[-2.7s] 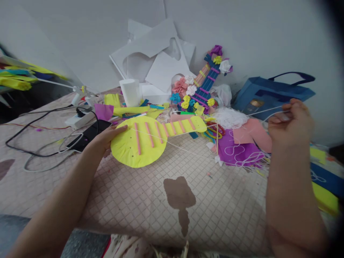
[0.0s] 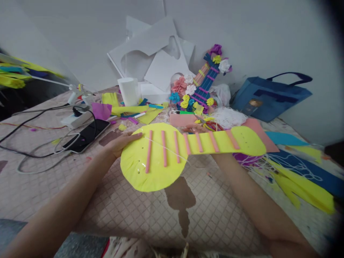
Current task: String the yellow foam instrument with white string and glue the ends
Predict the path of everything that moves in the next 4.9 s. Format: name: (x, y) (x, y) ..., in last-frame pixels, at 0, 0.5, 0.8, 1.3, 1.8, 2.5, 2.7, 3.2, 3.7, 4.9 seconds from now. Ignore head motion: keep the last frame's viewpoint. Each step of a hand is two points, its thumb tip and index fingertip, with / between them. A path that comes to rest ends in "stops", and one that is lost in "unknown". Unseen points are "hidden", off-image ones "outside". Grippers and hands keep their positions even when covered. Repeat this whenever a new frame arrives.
yellow foam instrument with pink frets: (172, 152) (188, 165) (186, 165) (172, 153) (143, 153) (150, 161) (150, 161) (150, 161) (146, 158) (176, 151)
length of white string: (191, 165) (187, 163) (186, 161) (182, 159) (186, 158) (189, 131) (200, 133) (220, 110) (182, 137) (193, 192)
left hand: (145, 137)/(148, 135) (157, 144)/(160, 143) (156, 143)/(159, 143) (145, 139)/(147, 139) (121, 148)/(119, 147) (165, 141)/(165, 133) (199, 134)/(201, 131) (185, 121)/(184, 120) (147, 147)/(147, 140) (164, 152)/(167, 153)

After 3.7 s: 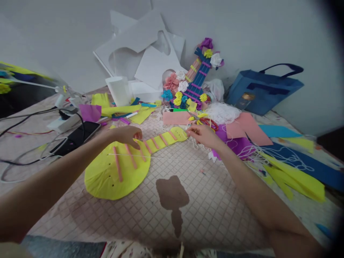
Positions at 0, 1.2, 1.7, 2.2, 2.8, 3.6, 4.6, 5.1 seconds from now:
yellow foam instrument with pink frets: (133, 159) (164, 151) (157, 153) (164, 137) (162, 137) (163, 141) (161, 148) (161, 148)
length of white string: (175, 135) (185, 191) (213, 153) (170, 153) (157, 150) (166, 199) (199, 207) (196, 207)
left hand: (139, 147)/(139, 140) (155, 152)/(158, 153) (150, 157)/(155, 154) (148, 141)/(150, 137) (151, 142)/(153, 139) (155, 147)/(157, 145) (170, 127)/(167, 127) (150, 120)/(151, 118)
right hand: (188, 133)/(188, 135) (221, 223)/(218, 234) (287, 155)/(269, 156) (180, 162)/(182, 165) (158, 159)/(160, 156) (183, 217)/(184, 220) (224, 210)/(220, 213) (203, 184)/(201, 189)

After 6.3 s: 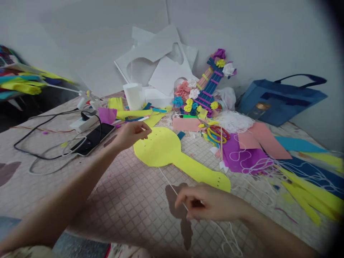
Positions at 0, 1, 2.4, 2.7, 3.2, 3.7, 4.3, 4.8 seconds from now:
length of white string: (180, 199) (175, 200) (176, 206) (176, 207) (176, 207) (176, 211) (173, 210) (176, 212)
left hand: (151, 133)/(149, 133) (148, 139)/(146, 141) (140, 138)/(133, 141) (141, 135)/(133, 142) (145, 138)/(144, 143) (139, 145)/(145, 144) (147, 140)/(149, 139) (151, 139)/(151, 137)
right hand: (188, 222)/(179, 211) (184, 178)/(183, 182) (175, 171)/(172, 173) (174, 171)/(172, 173) (174, 171)/(172, 174) (168, 182)/(171, 180) (170, 185)/(168, 186) (166, 181)/(168, 181)

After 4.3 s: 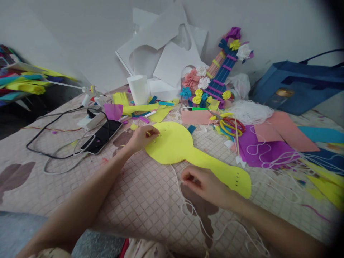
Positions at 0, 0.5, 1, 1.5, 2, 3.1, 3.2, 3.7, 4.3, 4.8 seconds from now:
length of white string: (187, 205) (191, 207) (191, 206) (192, 206) (192, 206) (190, 205) (189, 205) (193, 209) stops
left hand: (157, 136)/(159, 135) (161, 134)/(160, 132) (161, 134)/(160, 132) (160, 134)/(158, 131) (154, 134)/(154, 131) (158, 139)/(155, 142) (161, 138)/(157, 143) (165, 149)/(170, 148) (166, 145)/(169, 144) (167, 147)/(170, 143)
right hand: (186, 182)/(184, 183) (180, 178)/(183, 178) (184, 178)/(183, 175) (185, 181)/(179, 176) (184, 180)/(179, 176) (182, 179)/(178, 178) (181, 179)/(178, 178) (181, 179)/(177, 179) (185, 162)/(184, 159) (176, 151)/(175, 152)

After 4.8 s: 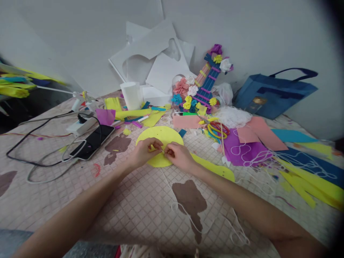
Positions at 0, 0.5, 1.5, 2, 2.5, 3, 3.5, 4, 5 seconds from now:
yellow foam instrument with pink frets: (170, 140) (170, 140) (170, 140) (170, 140) (170, 140) (170, 140) (170, 140) (170, 140) (177, 152)
left hand: (160, 150)/(162, 147) (169, 160)/(172, 157) (167, 160)/(169, 155) (166, 156)/(169, 152) (171, 155)/(171, 152) (165, 150)/(165, 153) (164, 153)/(166, 152) (165, 148)/(165, 150) (167, 167)/(174, 153)
right hand: (168, 155)/(167, 155) (176, 155)/(175, 155) (178, 148)/(180, 148) (183, 140)/(180, 149) (178, 147)/(166, 157) (179, 148)/(182, 161) (189, 149)/(187, 152) (201, 153)/(197, 155) (203, 151)/(201, 151)

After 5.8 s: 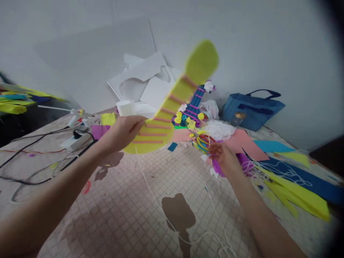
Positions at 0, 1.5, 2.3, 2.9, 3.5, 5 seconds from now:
yellow foam instrument with pink frets: hidden (155, 150) (153, 158) (157, 184) (155, 199) (159, 209)
length of white string: (172, 226) (172, 226) (191, 179) (194, 149) (195, 156) (202, 165)
right hand: (226, 138)/(214, 143) (162, 181)/(160, 181) (185, 173)/(185, 177) (188, 144)/(191, 145) stops

